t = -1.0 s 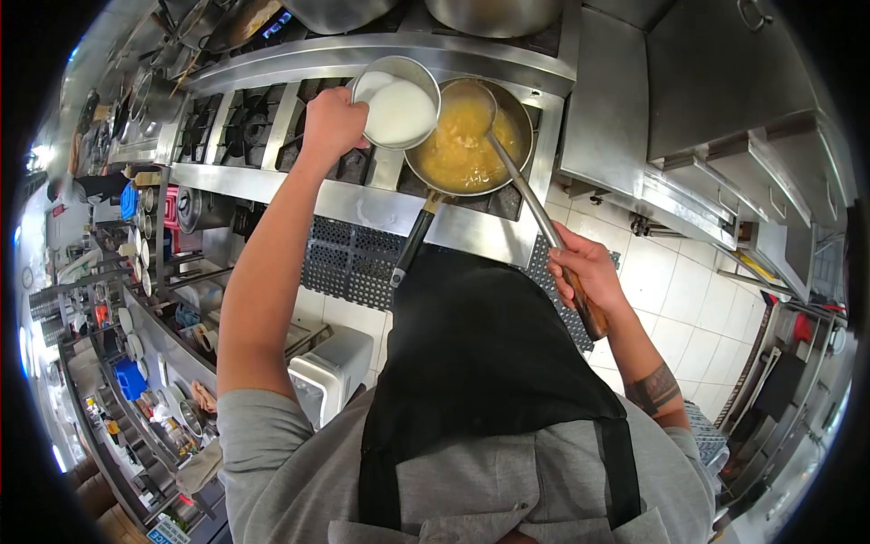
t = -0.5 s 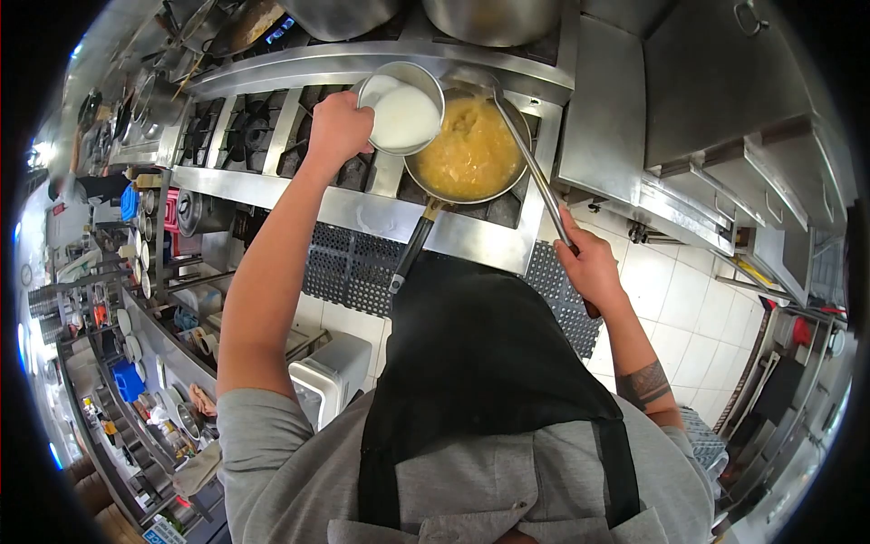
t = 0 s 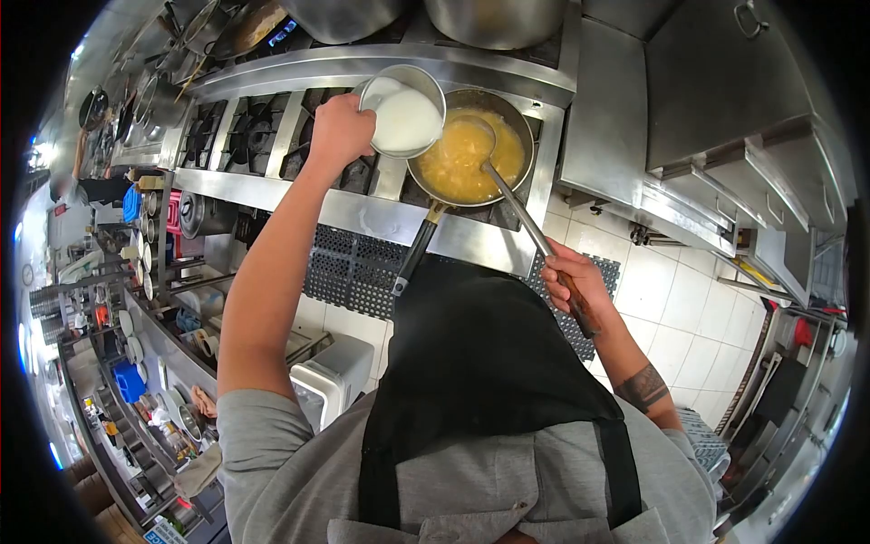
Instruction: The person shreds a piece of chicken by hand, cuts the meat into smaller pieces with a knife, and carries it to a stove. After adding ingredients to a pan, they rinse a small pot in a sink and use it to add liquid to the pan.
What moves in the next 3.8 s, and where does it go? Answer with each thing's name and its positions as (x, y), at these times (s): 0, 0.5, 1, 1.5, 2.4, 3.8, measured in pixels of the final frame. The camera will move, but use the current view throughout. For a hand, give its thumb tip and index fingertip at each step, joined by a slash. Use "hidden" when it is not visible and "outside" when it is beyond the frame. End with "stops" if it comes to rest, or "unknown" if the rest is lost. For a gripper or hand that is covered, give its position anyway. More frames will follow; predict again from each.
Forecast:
small metal pot: (402, 112) (396, 120) (363, 155) (359, 191) (366, 151) (362, 140)
long metal ladle with wooden handle: (525, 218) (540, 184) (523, 196) (529, 203) (523, 228) (525, 226)
left hand: (366, 113)/(363, 123) (361, 132)/(363, 135) (331, 183)/(335, 182) (331, 219)/(336, 219) (337, 172)/(339, 174) (331, 162)/(334, 163)
right hand: (550, 261)/(541, 237) (562, 256)/(562, 216) (541, 244)/(542, 210) (548, 261)/(550, 231) (555, 263)/(541, 244) (558, 278)/(549, 249)

